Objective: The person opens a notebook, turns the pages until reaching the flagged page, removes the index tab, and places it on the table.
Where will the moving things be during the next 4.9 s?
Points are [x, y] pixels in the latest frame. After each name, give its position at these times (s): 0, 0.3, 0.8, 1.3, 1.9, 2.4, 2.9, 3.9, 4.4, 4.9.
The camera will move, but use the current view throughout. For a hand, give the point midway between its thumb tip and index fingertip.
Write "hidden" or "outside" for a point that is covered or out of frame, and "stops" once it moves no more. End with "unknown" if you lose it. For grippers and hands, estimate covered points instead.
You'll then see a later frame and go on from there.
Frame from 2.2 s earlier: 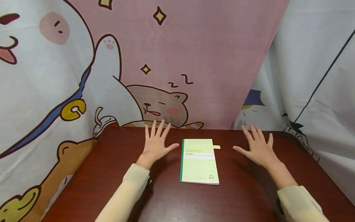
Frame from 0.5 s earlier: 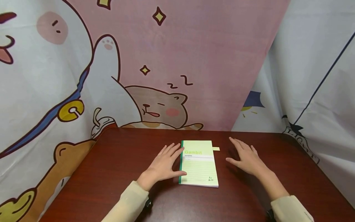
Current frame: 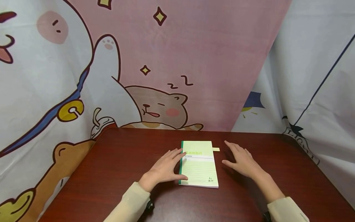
left hand: [190, 166] [190, 167] [188, 168] [187, 168] [188, 169] [188, 165] [190, 156] [193, 150] [193, 153] [190, 157]
right hand: [228, 151] [224, 154] [218, 156] [216, 158] [217, 154] [217, 149] [213, 147] [199, 142] [194, 144] [193, 145]

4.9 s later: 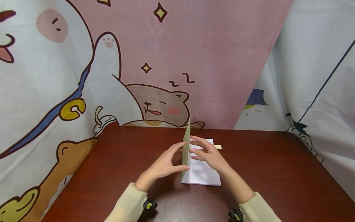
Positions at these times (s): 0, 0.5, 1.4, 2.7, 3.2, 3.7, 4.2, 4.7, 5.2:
light green notebook: [197, 160] [195, 159] [189, 158] stops
left hand: [192, 155] [182, 151] [164, 148] [160, 158] [160, 160] stops
right hand: [195, 143] [198, 143] [211, 141] [230, 136] [229, 140] [227, 144] [225, 148] stops

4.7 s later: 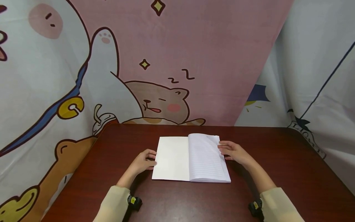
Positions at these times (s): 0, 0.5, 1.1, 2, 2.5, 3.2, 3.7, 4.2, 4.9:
right hand: [223, 147] [223, 144] [222, 140] [217, 136] [214, 138] [212, 141] [209, 143] [205, 142] [197, 141]

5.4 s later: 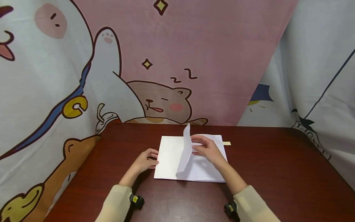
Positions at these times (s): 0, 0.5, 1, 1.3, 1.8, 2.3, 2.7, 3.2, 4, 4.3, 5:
right hand: [195, 142] [190, 144] [188, 144] [188, 142] [191, 140] [202, 134] [213, 132] [222, 133] [225, 138] stops

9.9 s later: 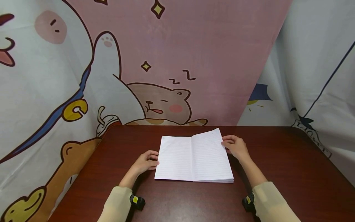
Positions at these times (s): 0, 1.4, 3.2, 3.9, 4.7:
right hand: [226, 140] [224, 138] [217, 133] [211, 132] [204, 133]

